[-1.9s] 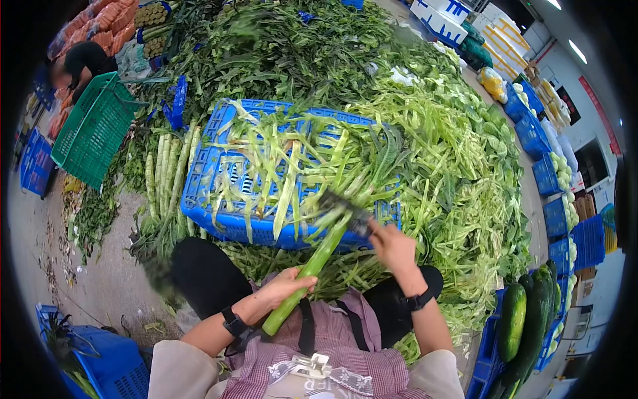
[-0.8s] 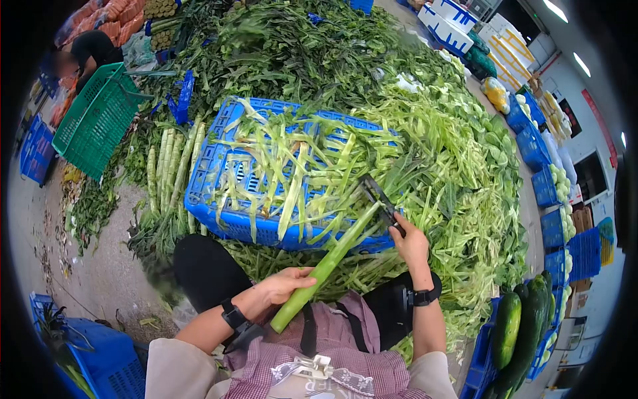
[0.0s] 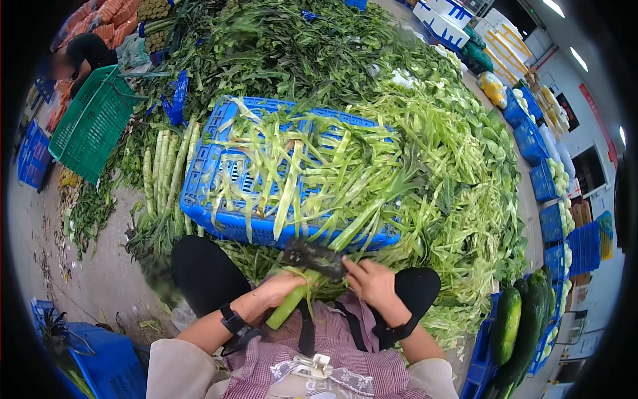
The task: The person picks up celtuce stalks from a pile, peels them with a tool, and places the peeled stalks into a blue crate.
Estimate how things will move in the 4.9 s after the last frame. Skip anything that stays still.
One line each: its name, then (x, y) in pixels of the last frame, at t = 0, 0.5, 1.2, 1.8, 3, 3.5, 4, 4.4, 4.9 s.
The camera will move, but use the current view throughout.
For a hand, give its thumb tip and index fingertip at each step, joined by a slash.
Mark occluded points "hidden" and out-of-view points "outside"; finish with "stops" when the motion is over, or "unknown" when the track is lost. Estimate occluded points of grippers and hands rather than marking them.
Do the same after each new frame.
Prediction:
dark metal peeler: (316, 258) (367, 228) (333, 240) (458, 198) hidden hidden hidden (367, 215) (369, 223)
leafy celtuce stalk: (330, 253) (325, 254) (325, 256) (352, 250) (171, 330) (101, 377) hidden hidden hidden
left hand: (310, 280)/(316, 276) (302, 286)/(302, 264) (307, 284)/(306, 268) (312, 304)/(318, 289) (189, 370)/(174, 341) unknown
right hand: (351, 275)/(347, 260) (380, 261)/(387, 245) (357, 264)/(358, 248) (428, 223)/(428, 214) (396, 194)/(408, 166) unknown

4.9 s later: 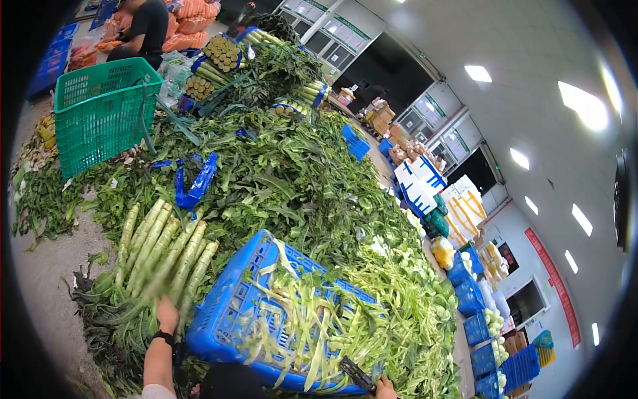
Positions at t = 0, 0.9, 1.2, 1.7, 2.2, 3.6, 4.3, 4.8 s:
dark metal peeler: (357, 375) (425, 366) (383, 375) (407, 370) (404, 364) (403, 364) (359, 391) (352, 397)
leafy celtuce stalk: (169, 263) (353, 385) outside outside stops
left hand: (174, 310)/(166, 300) outside outside outside outside outside outside outside
right hand: (366, 393)/(376, 381) (414, 387)/(423, 378) (387, 397)/(395, 383) (396, 387)/(400, 379) (392, 384)/(395, 377) (396, 381)/(400, 374) outside/(378, 398) outside/(378, 398)

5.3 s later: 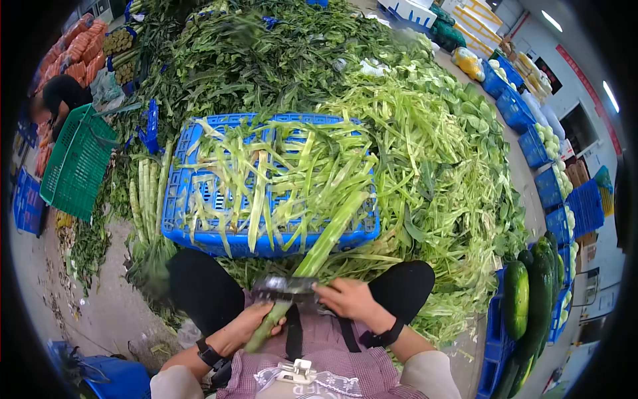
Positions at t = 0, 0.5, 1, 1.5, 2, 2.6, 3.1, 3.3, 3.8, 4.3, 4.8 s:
dark metal peeler: (286, 289) (287, 278) (286, 290) (291, 289) (352, 217) (408, 207) (367, 209) (366, 206) (387, 206) (403, 236) (378, 214)
leafy celtuce stalk: (304, 272) (303, 272) (302, 273) (304, 272) (305, 280) (305, 275) (303, 277) (304, 280) (241, 245) (255, 159) (292, 198)
left hand: (271, 298)/(283, 294) (272, 299)/(282, 309) (275, 295)/(290, 300) (276, 297)/(285, 310) (277, 301)/(285, 292) (267, 301)/(281, 309) (265, 300)/(280, 309) (267, 301)/(281, 310) (211, 266)/(229, 275) (246, 176)/(249, 172) (262, 248)/(252, 229)
right hand: (329, 295)/(321, 284) (339, 282)/(334, 274) (332, 291)/(326, 283) (342, 285)/(336, 276) (371, 250)/(371, 238) (403, 223)/(407, 224) (379, 239)/(386, 245) (381, 238)/(387, 245) (394, 237)/(402, 241) (399, 257)/(410, 256) (384, 252)/(396, 232)

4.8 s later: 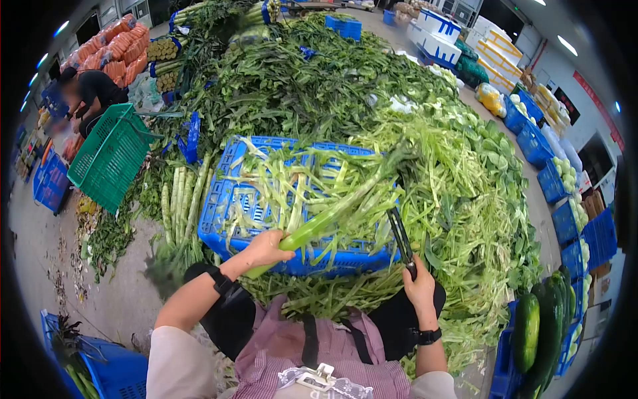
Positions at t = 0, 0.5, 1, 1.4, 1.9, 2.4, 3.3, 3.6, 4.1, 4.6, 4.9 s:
dark metal peeler: (401, 237) (312, 273) (346, 238) (314, 271) (331, 247) (344, 245) (336, 244) (384, 217) (379, 208) (345, 245) (397, 209)
leafy celtuce stalk: (327, 216) (324, 266) (324, 268) (325, 265) (323, 272) (324, 276) (326, 279) (322, 277) (325, 279) (326, 281) (330, 268)
left hand: (296, 258)/(288, 241) (302, 301)/(308, 301) (300, 307)/(305, 302) (302, 308)/(307, 302) (308, 310)/(309, 293) (307, 307)/(308, 297) (312, 316)/(312, 304) (302, 303)/(308, 298) (303, 305)/(312, 304) (309, 309)/(313, 308) (311, 310)/(315, 298)
right hand: (404, 271)/(416, 254) (343, 292)/(341, 274) (372, 259)/(374, 243) (354, 279)/(349, 262) (357, 272)/(357, 254) (360, 267)/(362, 248) (366, 264)/(364, 247) (380, 247)/(382, 235) (392, 235)/(395, 222) (369, 269)/(369, 251) (397, 232)/(400, 224)

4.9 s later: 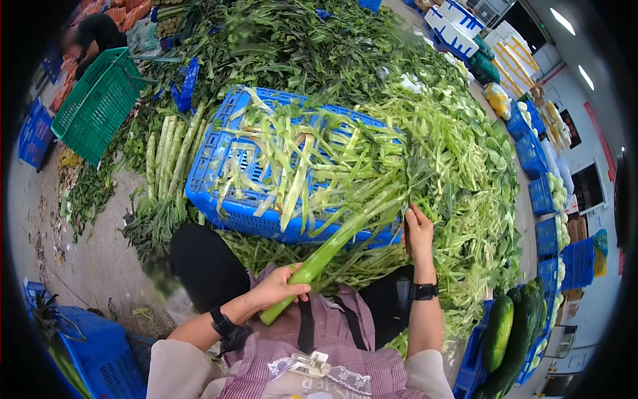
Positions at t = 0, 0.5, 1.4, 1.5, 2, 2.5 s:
dark metal peeler: (408, 190) (353, 209) (379, 206) (399, 201) (427, 204) (487, 233)
leafy celtuce stalk: (334, 244) (332, 247) (331, 257) (334, 253) (340, 247) (353, 235)
left hand: (311, 289)/(314, 275) (308, 292)/(305, 282) (306, 298)/(308, 285) (306, 298)/(307, 282) (322, 264)/(318, 261) (328, 270)/(337, 256)
right hand: (405, 214)/(407, 206) (375, 240)/(379, 224) (389, 240)/(395, 225) (406, 230)/(413, 217) (427, 247)/(434, 233) (449, 243)/(454, 243)

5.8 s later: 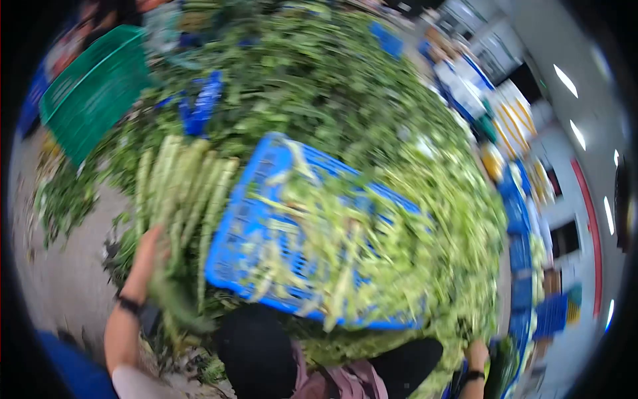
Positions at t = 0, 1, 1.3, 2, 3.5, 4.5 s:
dark metal peeler: hidden (410, 315) (393, 326) (371, 349) (370, 357) (426, 301)
leafy celtuce stalk: (171, 204) (368, 353) (365, 351) (364, 353) (366, 348) (373, 352)
left hand: (157, 227)/(163, 227) (347, 376)/(337, 363) (341, 376)/(331, 362) (342, 376)/(337, 367) (347, 371)/(338, 361) (348, 376)/(341, 367)
right hand: (461, 350)/(476, 341) (412, 343)/(421, 327) (407, 349)/(408, 337) (405, 353)/(406, 342) (403, 360)/(402, 352) (426, 334)/(428, 325)

